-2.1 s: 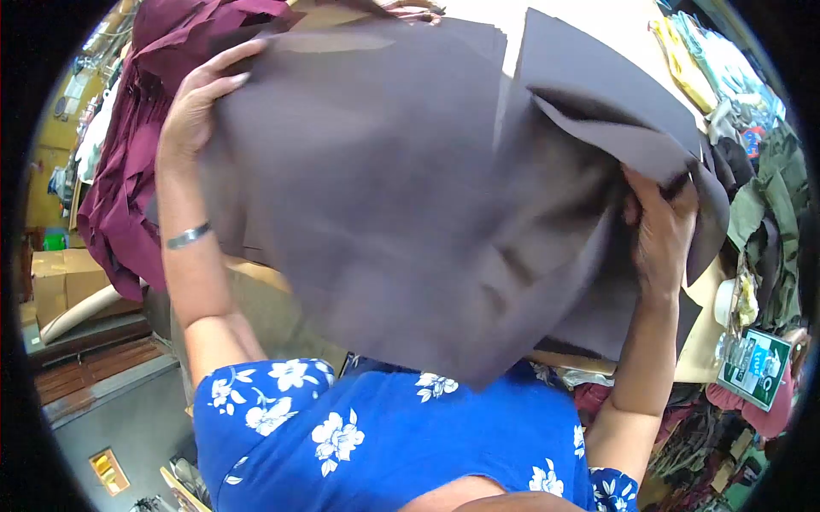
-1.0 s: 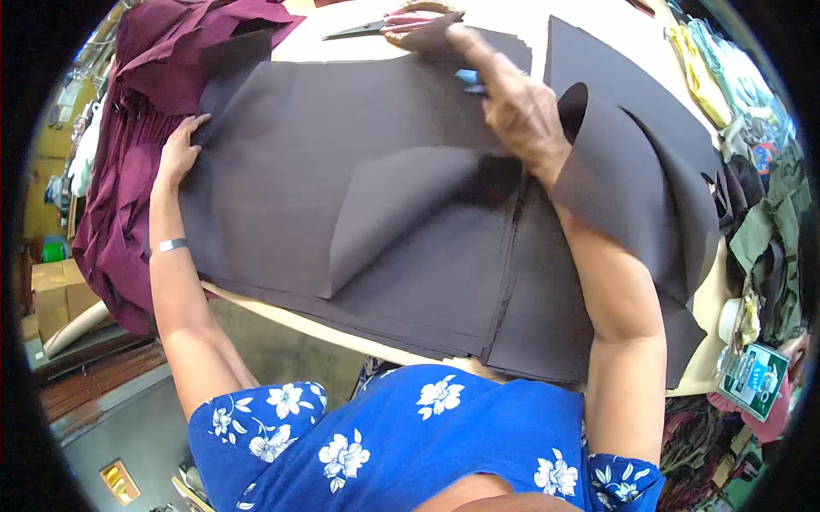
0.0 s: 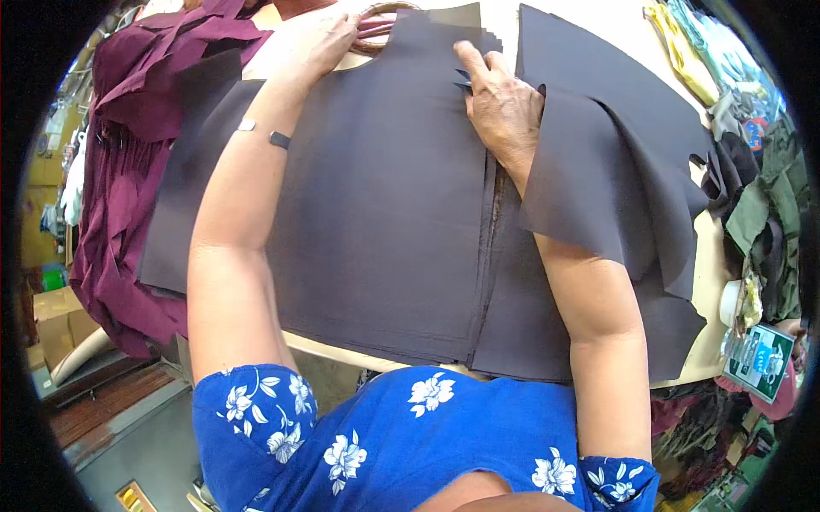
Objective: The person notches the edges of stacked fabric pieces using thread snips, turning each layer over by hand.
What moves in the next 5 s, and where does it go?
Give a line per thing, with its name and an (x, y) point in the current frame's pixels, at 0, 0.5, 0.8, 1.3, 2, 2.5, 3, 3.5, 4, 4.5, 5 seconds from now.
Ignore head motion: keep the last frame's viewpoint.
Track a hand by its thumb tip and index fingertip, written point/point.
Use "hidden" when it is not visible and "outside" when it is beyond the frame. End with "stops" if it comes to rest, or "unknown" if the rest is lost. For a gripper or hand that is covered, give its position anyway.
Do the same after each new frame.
dark gray fabric panel: (609, 179) (612, 176) (609, 179) (620, 188) (660, 149) (655, 162) (643, 158) (630, 154) (636, 153) (637, 149) (650, 151)
large scissors with wrapped handles: (369, 27) (334, 5) (376, 19) (390, 36) (360, 29) stops
small thread snips: (465, 79) (463, 81) (460, 82) (469, 65) (638, 251) (650, 289) (641, 296) (627, 310) (624, 308) (620, 300) (626, 298)
left hand: (344, 33)/(352, 16) (304, 23)/(316, 2) (340, 20)/outside (357, 40)/(381, 19) (626, 140)/(616, 102) (613, 156)/(628, 136) (598, 155)/(597, 137) (557, 165)/(565, 148) (570, 157)/(569, 141) (573, 145)/(573, 122) (583, 140)/(586, 111)
right hand: (472, 89)/(468, 49) (467, 91)/(472, 74) (466, 90)/(471, 73) (468, 66)/(468, 47) (609, 266)/(598, 231) (644, 287)/(657, 271) (637, 296)/(649, 279) (627, 309)/(638, 281) (624, 304)/(635, 277) (610, 306)/(633, 278) (617, 303)/(634, 281)

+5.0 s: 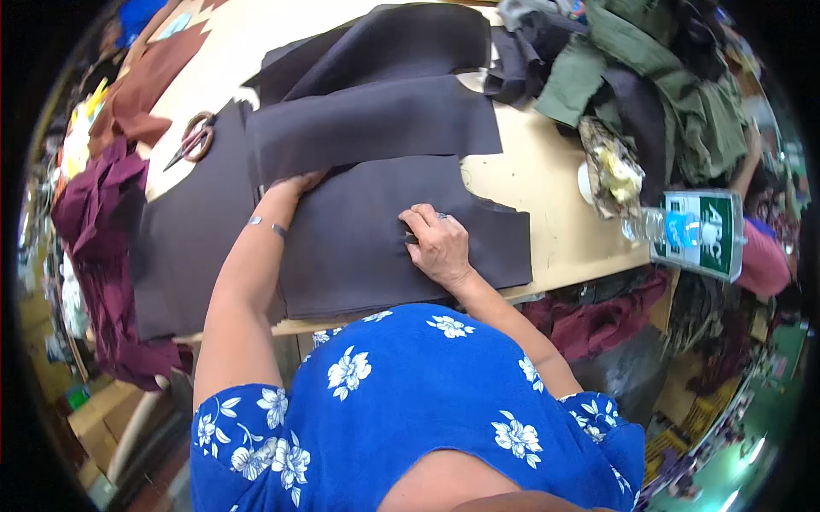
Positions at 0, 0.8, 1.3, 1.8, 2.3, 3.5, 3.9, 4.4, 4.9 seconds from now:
dark gray fabric panel: (372, 115) (371, 112) (360, 115) (369, 83) (348, 119) stops
small thread snips: (410, 236) (529, 252) (513, 246) (482, 252) hidden (530, 256) hidden hidden hidden
long narrow dark fabric strip: hidden (451, 307) (451, 307) (451, 307) (451, 307) hidden (436, 307) (585, 259) (602, 145)
left hand: (334, 138)/(331, 114) (343, 145)/(339, 113) (347, 147)/(340, 111) (348, 68)/(326, 60) (393, 228)/(403, 197) (390, 243)/(394, 217) (411, 291)/(424, 269) (412, 283)/(422, 253) (410, 283)/(420, 254)
right hand: (410, 241)/(405, 220) (510, 247)/(533, 230) (511, 246)/(521, 219) (489, 254)/(481, 220) (488, 247)/(497, 214) (518, 250)/(529, 242) (444, 313)/(449, 302) (655, 202)/(658, 179) unknown

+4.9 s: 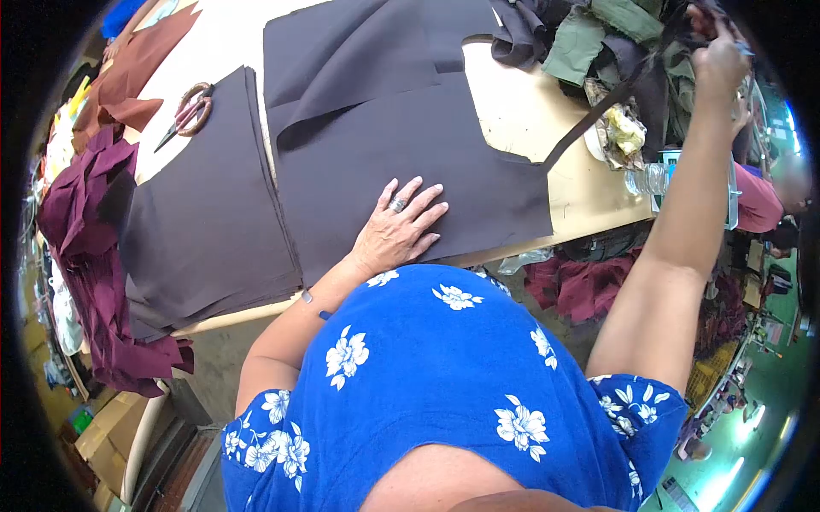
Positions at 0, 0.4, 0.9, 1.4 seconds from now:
dark gray fabric panel: (365, 70) (365, 70) (365, 51) (365, 52)
long narrow dark fabric strip: (615, 97) (561, 123) (554, 131) (554, 131)
left hand: (433, 237)/(442, 206) (432, 237)/(443, 207) (368, 89)/(372, 59) (352, 202)/(364, 185)

